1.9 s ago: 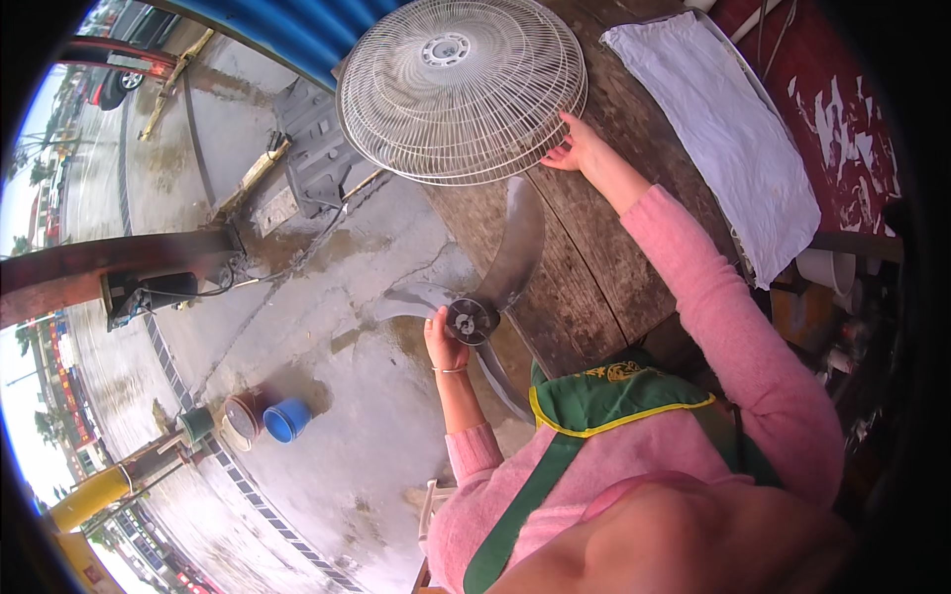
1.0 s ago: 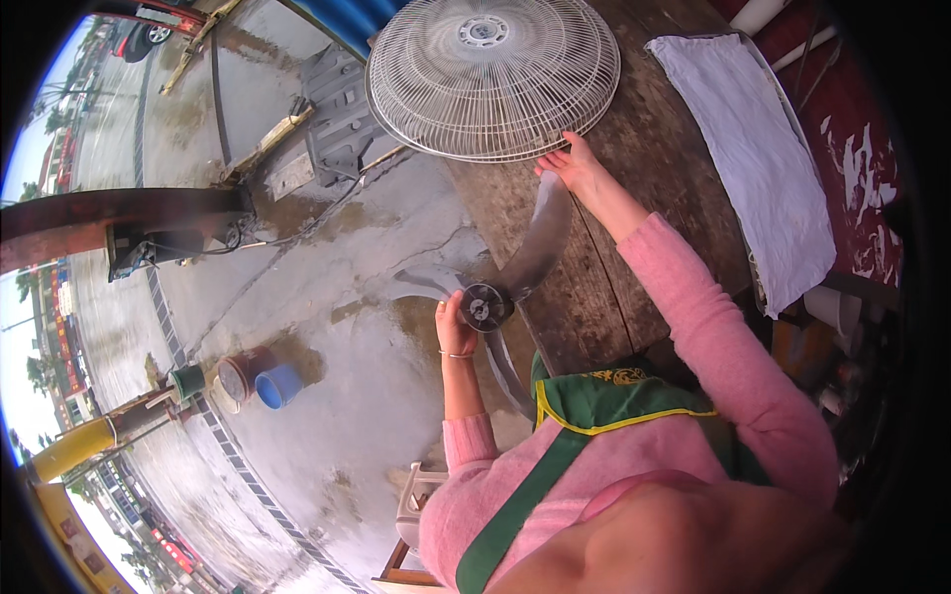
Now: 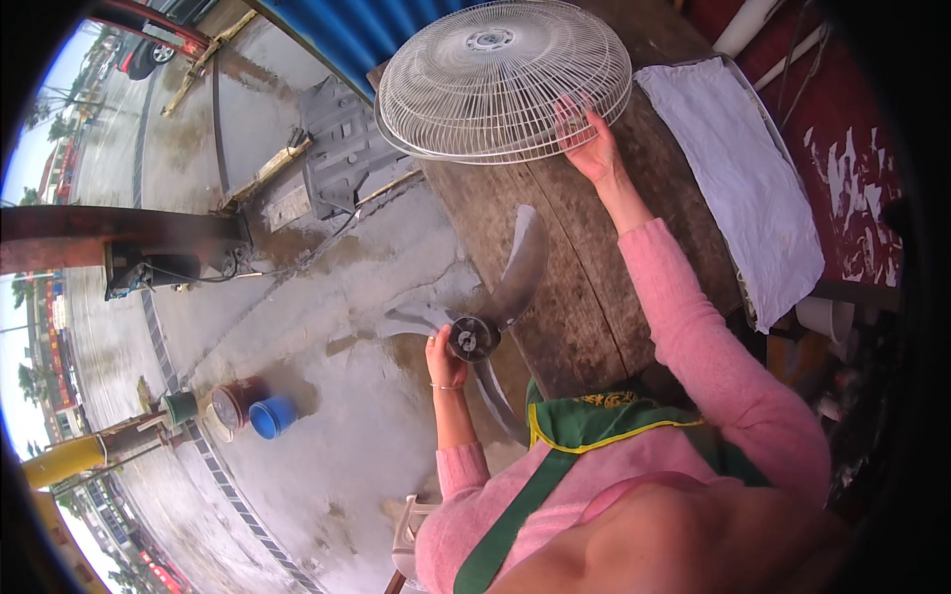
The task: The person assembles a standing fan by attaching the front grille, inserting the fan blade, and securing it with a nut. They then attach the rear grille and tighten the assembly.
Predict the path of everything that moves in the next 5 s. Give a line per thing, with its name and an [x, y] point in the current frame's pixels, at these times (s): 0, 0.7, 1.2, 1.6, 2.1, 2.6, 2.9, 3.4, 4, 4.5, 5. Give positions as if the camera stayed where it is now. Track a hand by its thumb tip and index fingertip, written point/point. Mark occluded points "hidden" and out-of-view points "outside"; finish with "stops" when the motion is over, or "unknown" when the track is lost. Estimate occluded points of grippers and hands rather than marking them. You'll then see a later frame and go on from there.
white wire front fan grille: [504, 82] [584, 165] [622, 196] [659, 295] [664, 343] [693, 334] [708, 405] [746, 488] [630, 557] outside outside
translucent gray fan blade with nuts: [471, 339] [417, 352] [392, 321] [396, 305] [436, 306] [424, 300] [499, 328] [664, 273] [774, 353] [771, 481] [773, 519]
left hand: [444, 327]/[447, 325] [391, 345]/[405, 340] [362, 314]/[383, 300] [371, 296]/[395, 277] [415, 304]/[435, 270] [408, 288]/[423, 259] [479, 312]/[505, 302] [681, 247]/[687, 243] [794, 346]/[792, 350] [785, 482]/[778, 484] [777, 520]/[773, 521]
right hand: [590, 110]/[579, 96] [701, 232]/[683, 202] [712, 264]/[703, 224] [722, 385]/[719, 332] [687, 411]/[687, 374] [698, 417]/[698, 378] [705, 501]/[715, 467] [688, 558]/[710, 538] outside/[592, 588] outside outside

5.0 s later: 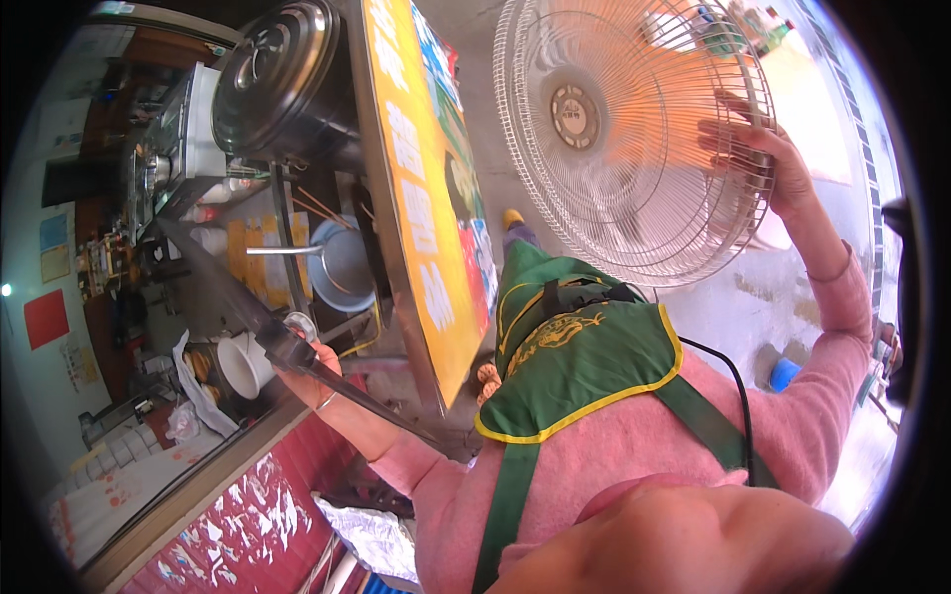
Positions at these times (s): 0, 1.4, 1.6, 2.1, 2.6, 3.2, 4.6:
white wire front fan grille: [632, 131] outside outside outside outside outside outside
translucent gray fan blade with nuts: [285, 346] outside outside outside outside outside outside
left hand: [277, 347]/[283, 336] outside outside outside outside outside outside
right hand: [745, 130]/[713, 97] outside outside unknown

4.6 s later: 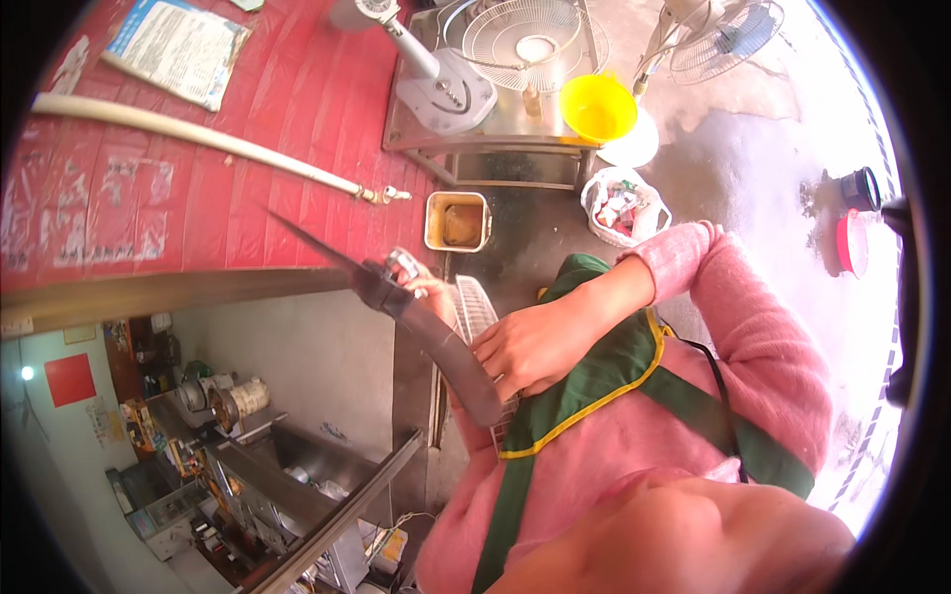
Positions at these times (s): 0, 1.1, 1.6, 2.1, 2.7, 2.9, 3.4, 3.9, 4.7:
white wire front fan grille: [481, 334] [485, 291] [476, 286] [473, 284] [484, 262] [483, 265] [482, 244] [478, 254] [476, 249]
translucent gray fan blade with nuts: [383, 290] [366, 307] [359, 286] [357, 265] [371, 246] [370, 246] [371, 216] [371, 221] [376, 227]
gray fan base with motor and cord: [428, 74] [420, 65] stops
thin fan grille rim ring: [513, 22] [513, 22] [513, 22] [513, 22] [513, 25] [514, 32] [509, 21] [530, 46] [539, 46]
left hand: [380, 282]/[388, 256] [370, 299]/[362, 285] [361, 281]/[363, 265] [361, 258]/[363, 246] [373, 240]/[373, 232] [375, 239]/[373, 233] [379, 216]/[377, 204] [379, 220]/[376, 209] [377, 228]/[379, 220]
right hand: [526, 394]/[493, 403] [391, 54]/[402, 36] [399, 61]/[408, 34] [610, 39]/[628, 38] [572, 11]/[579, 4] [586, 26]/[594, 24] [588, 19]/[585, 16] [605, 50]/[610, 46] [529, 3]/[533, 5]

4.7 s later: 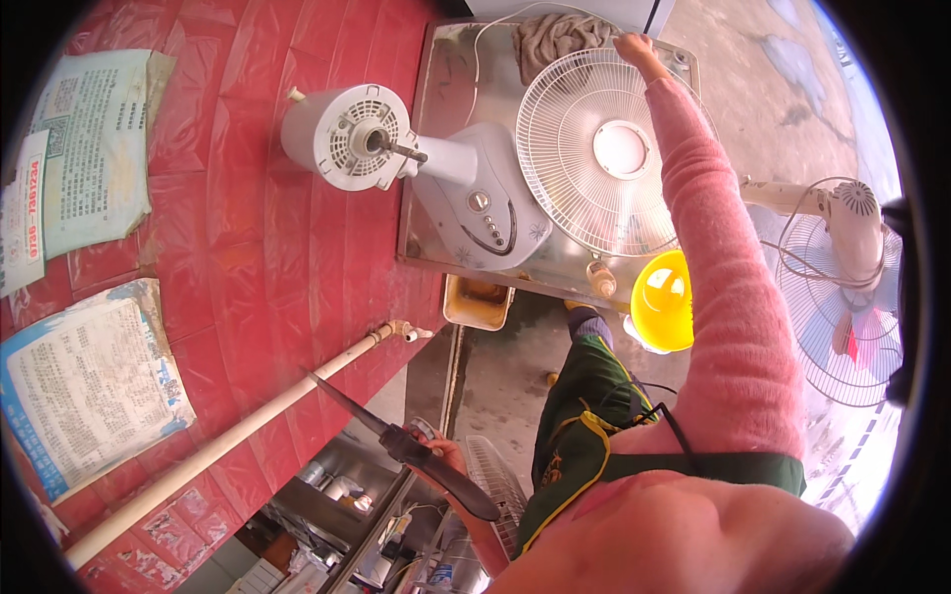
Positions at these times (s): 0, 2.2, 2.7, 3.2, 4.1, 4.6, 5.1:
white wire front fan grille: [496, 487] [502, 500] [525, 507] [517, 519] [507, 512] [503, 509] [512, 515]
translucent gray fan blade with nuts: [403, 444] [407, 469] [427, 441] [417, 457] [412, 472] stops
gray fan base with motor and cord: [438, 163] [438, 163] [438, 163] [438, 163] [458, 165] [450, 165] [404, 203]
left hand: [405, 449]/[404, 428] [407, 473]/[404, 452] [416, 462]/[411, 443] [414, 480]/[405, 459] [416, 490]/[411, 470] [415, 489]/[412, 475] [421, 493]/[413, 475]

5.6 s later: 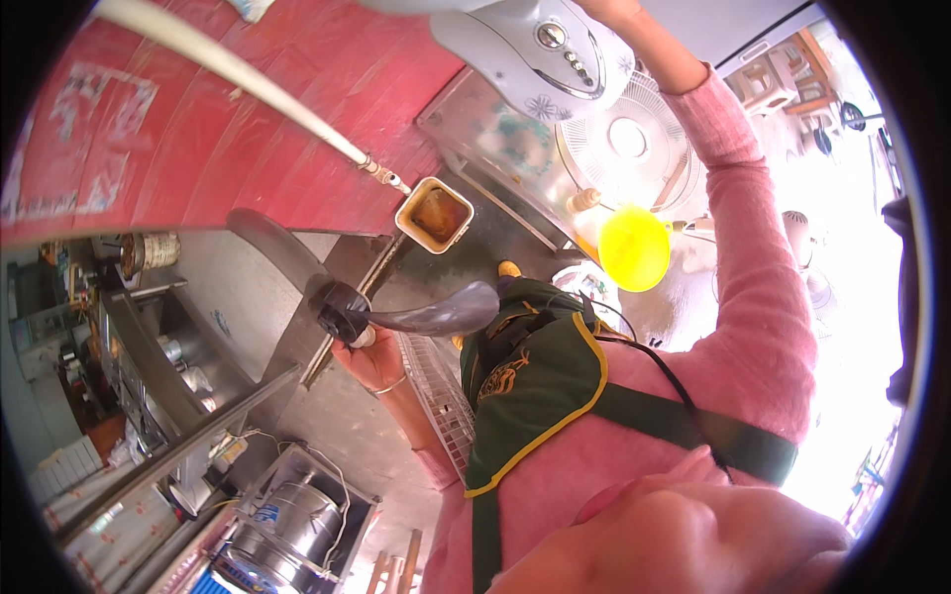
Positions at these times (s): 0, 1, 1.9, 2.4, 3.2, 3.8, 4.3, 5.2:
white wire front fan grille: [440, 398] [389, 497] [260, 420] [172, 339] [110, 222] [99, 172] [92, 141] [84, 118]
translucent gray fan blade with nuts: [340, 310] [300, 459] [202, 397] [140, 319] [97, 210] [92, 162] [86, 139] [79, 118]
gray fan base with motor and cord: [528, 45] [278, 438] [166, 321] [128, 240] [97, 157] [101, 112] [96, 96] [87, 87]
left hand: [336, 337]/[334, 315] [307, 474]/[299, 462] [211, 414]/[204, 404] [143, 334]/[141, 325] [95, 222]/[96, 216] [89, 171]/[90, 166] [84, 145]/[85, 142] [77, 124]/[78, 123]
right hand: outside [193, 404]/[181, 377] [153, 324]/[144, 312] [117, 237]/[116, 219] [93, 151]/[92, 146] [97, 111]/[99, 105] [93, 95]/[94, 90] [84, 85]/[87, 80]

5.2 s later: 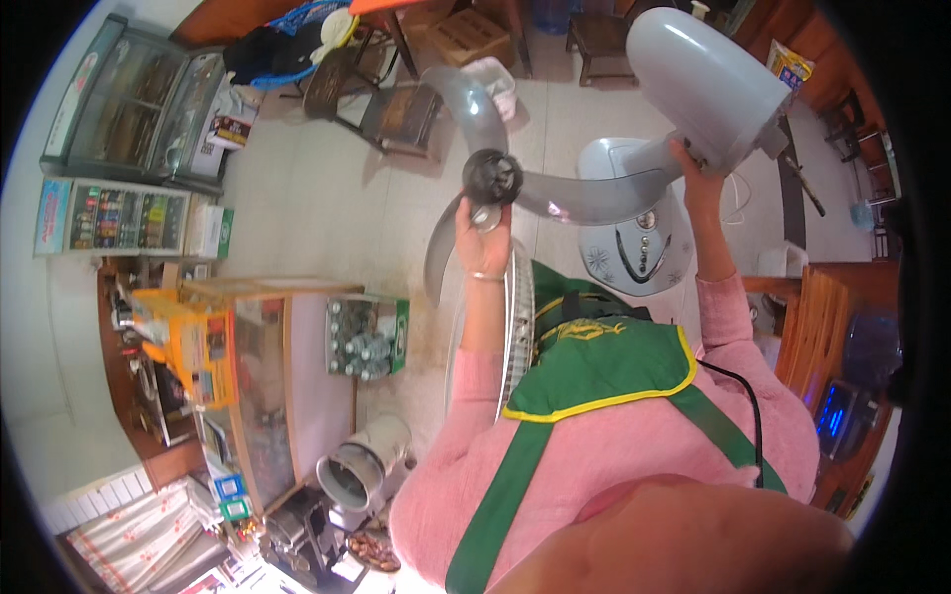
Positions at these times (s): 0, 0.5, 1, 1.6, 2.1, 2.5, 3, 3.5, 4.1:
white wire front fan grille: [514, 324] [449, 132] [439, 51] outside outside outside outside outside outside
translucent gray fan blade with nuts: [492, 178] [422, 44] [389, 10] outside outside outside outside outside outside
gray fan base with motor and cord: [661, 163] outside outside outside outside stops
left hand: [463, 194]/[466, 180] [402, 59]/[410, 48] [383, 16]/[388, 4] outside outside outside outside outside outside
right hand: [671, 137]/[691, 124] outside outside outside outside outside outside outside outside

